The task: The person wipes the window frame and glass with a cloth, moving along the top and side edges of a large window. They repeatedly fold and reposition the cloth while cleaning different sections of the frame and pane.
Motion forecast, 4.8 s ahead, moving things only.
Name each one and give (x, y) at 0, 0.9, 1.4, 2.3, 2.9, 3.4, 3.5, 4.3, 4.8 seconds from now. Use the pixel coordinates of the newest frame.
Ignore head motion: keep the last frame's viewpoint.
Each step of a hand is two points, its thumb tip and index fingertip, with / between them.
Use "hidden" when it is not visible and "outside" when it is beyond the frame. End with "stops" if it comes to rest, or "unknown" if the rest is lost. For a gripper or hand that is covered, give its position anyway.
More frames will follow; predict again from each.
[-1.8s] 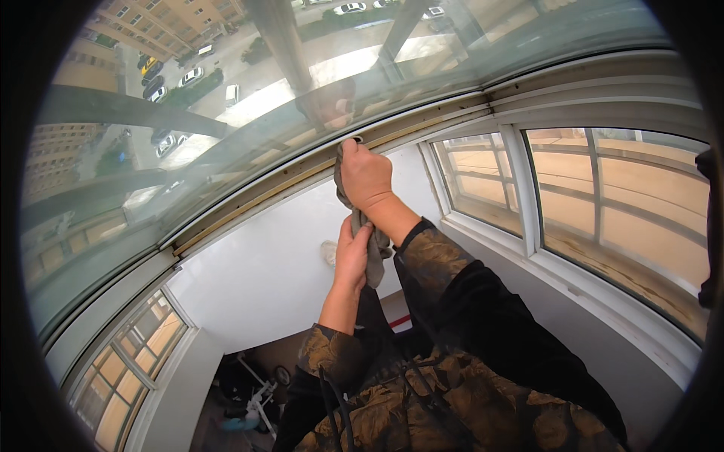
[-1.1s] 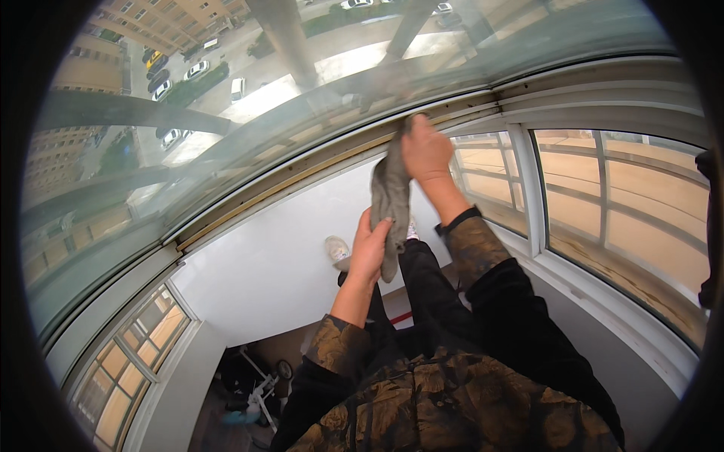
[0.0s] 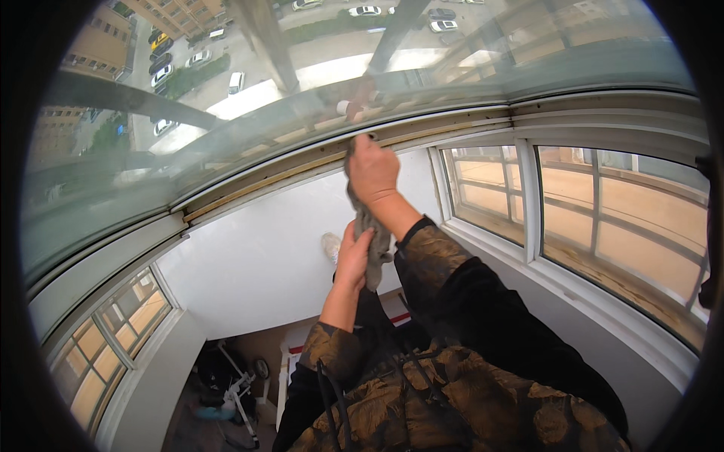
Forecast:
gray-green cleaning cloth: (369, 221) (421, 187) (419, 190) (440, 195) (458, 197) (435, 211) (411, 232) (409, 189) (428, 189)
left hand: (373, 227)/(374, 217) (416, 212)/(413, 202) (428, 210)/(425, 201) (431, 208)/(432, 200) (455, 202)/(453, 195) (436, 207)/(434, 199) (415, 214)/(412, 205) (410, 213)/(409, 204) (424, 213)/(421, 204)
right hand: (365, 150)/(366, 146) (441, 132)/(449, 127) (433, 134)/(439, 130) (447, 127)/(456, 123) (455, 129)/(462, 126) (434, 134)/(438, 131) (396, 143)/(399, 139) (433, 132)/(437, 130) (452, 133)/(461, 128)

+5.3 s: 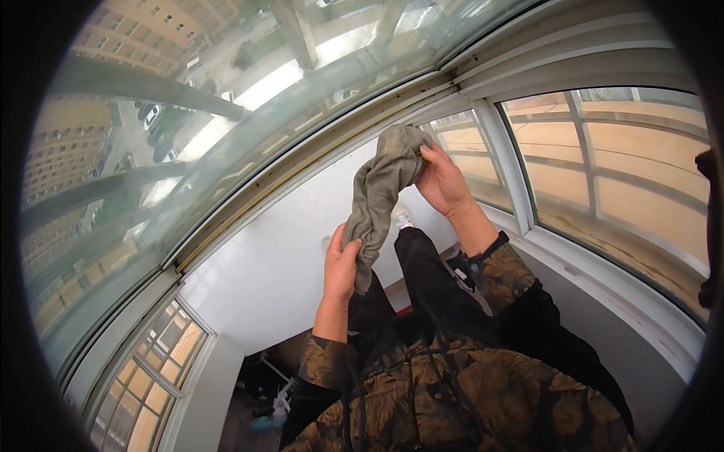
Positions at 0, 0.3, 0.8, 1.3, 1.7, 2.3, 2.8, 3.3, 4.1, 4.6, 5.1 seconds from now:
gray-green cleaning cloth: (377, 192) (368, 203) (401, 178) (416, 185) (416, 187) (374, 198) (342, 222) (302, 242) (321, 218) (278, 244) (284, 253)
left hand: (360, 240)/(359, 219) (341, 240)/(345, 220) (374, 188)/(391, 175) (399, 193)/(421, 188) (399, 190)/(425, 187) (365, 204)/(388, 200) (336, 232)/(356, 223) (300, 250)/(316, 239) (321, 224)/(333, 211) (287, 243)/(290, 226) (286, 242)/(292, 227)
right hand: (423, 146)/(408, 131) (414, 162)/(404, 146) (407, 110)/(414, 101) (403, 110)/(408, 100) (400, 109)/(407, 103) (369, 129)/(368, 125) (317, 157)/(317, 155) (273, 193)/(271, 192) (272, 202)/(267, 199) (228, 234)/(223, 233) (219, 242)/(216, 242)

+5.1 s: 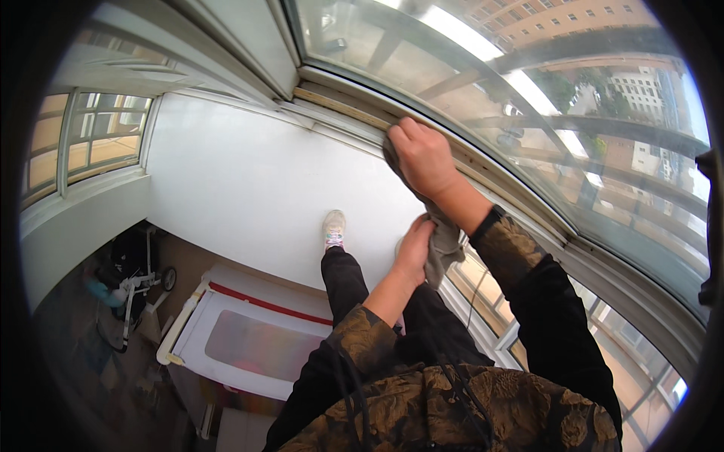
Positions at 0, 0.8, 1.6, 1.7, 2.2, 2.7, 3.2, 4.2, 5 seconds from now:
gray-green cleaning cloth: (441, 229) (385, 209) (336, 181) (352, 188) (452, 233) (350, 212) (503, 268) (513, 263) (504, 256)
left hand: (431, 218)/(445, 213) (373, 193)/(391, 185) (329, 189)/(348, 180) (344, 195)/(362, 186) (434, 242)/(445, 238) (339, 193)/(360, 187) (489, 268)/(494, 269) (507, 270)/(507, 267) (455, 273)/(464, 256)
right hand: (401, 146)/(401, 143) (323, 113)/(323, 111) (300, 102)/(300, 101) (315, 106)/(315, 106) (438, 167)/(440, 164) (318, 118)/(320, 116) (522, 217)/(525, 217) (544, 228)/(545, 227) (547, 259)/(548, 253)

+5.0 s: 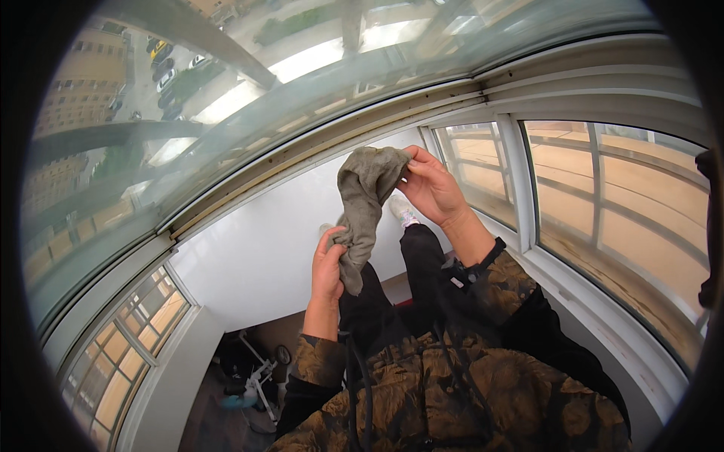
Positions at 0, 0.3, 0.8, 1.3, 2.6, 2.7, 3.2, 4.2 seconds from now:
gray-green cleaning cloth: (363, 201) (337, 217) (347, 226) (343, 230) (375, 234) (386, 216) (449, 174) (409, 178)
left hand: (345, 246)/(347, 224) (334, 239)/(314, 205) (337, 248)/(339, 244) (345, 263)/(339, 261) (327, 250)/(327, 230) (347, 233)/(348, 211) (447, 157)/(446, 141) (396, 169)/(392, 146)
right hand: (410, 162)/(401, 157) (384, 215)/(381, 215) (379, 201)/(372, 197) (389, 227)/(380, 192) (409, 200)/(397, 202) (428, 176)/(412, 173) (441, 124)/(448, 105) (367, 149)/(344, 141)

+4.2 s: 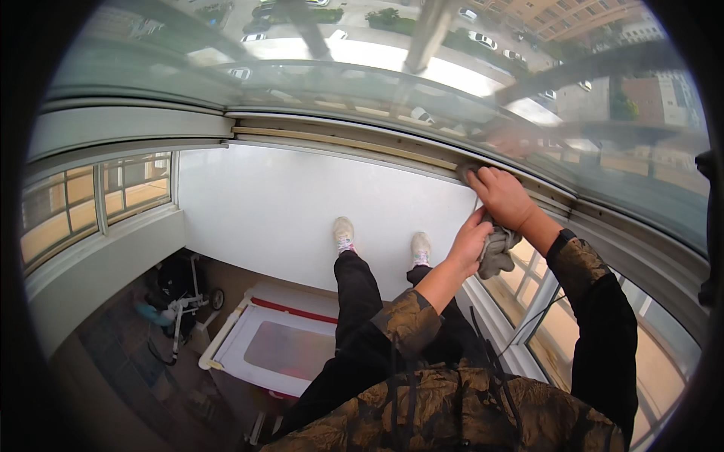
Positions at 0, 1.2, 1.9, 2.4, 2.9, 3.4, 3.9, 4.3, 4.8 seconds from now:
gray-green cleaning cloth: (497, 240) (278, 193) (301, 199) (282, 194) (282, 190) (282, 200) (444, 234) (488, 236) (325, 201)
left hand: (491, 226)/(495, 205) (263, 175)/(268, 153) (283, 181)/(287, 161) (266, 177)/(271, 156) (273, 182)/(279, 161) (270, 183)/(274, 166) (436, 222)/(439, 202) (481, 234)/(484, 214) (317, 192)/(320, 173)
right hand: (481, 195)/(470, 175) (244, 143)/(237, 137) (260, 147)/(255, 140) (251, 146)/(240, 137) (249, 145)/(243, 137) (250, 146)/(247, 140) (436, 182)/(434, 169) (489, 196)/(483, 177) (289, 152)/(285, 145)

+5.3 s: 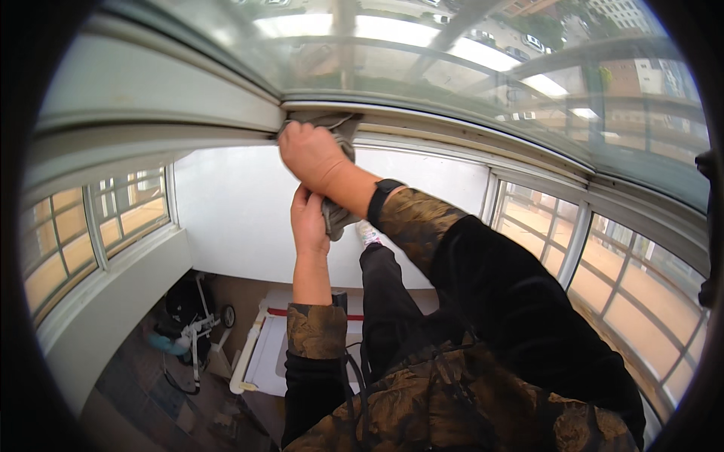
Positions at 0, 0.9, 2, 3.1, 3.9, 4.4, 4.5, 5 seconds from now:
gray-green cleaning cloth: (338, 203) (496, 220) (540, 212) (422, 217) (579, 221) (574, 242) (586, 250) (587, 264)
left hand: (320, 188)/(319, 175) (491, 207)/(492, 198) (536, 193)/(537, 186) (392, 218)/(394, 202) (573, 225)/(572, 213) (565, 240)/(568, 230) (577, 249)/(580, 239) (584, 268)/(590, 252)
right hand: (296, 151)/(294, 144) (499, 169)/(499, 162) (550, 173)/(551, 169) (447, 200)/(449, 191) (592, 218)/(596, 217) (586, 247)/(587, 243) (594, 257)/(595, 253) (583, 276)/(587, 270)

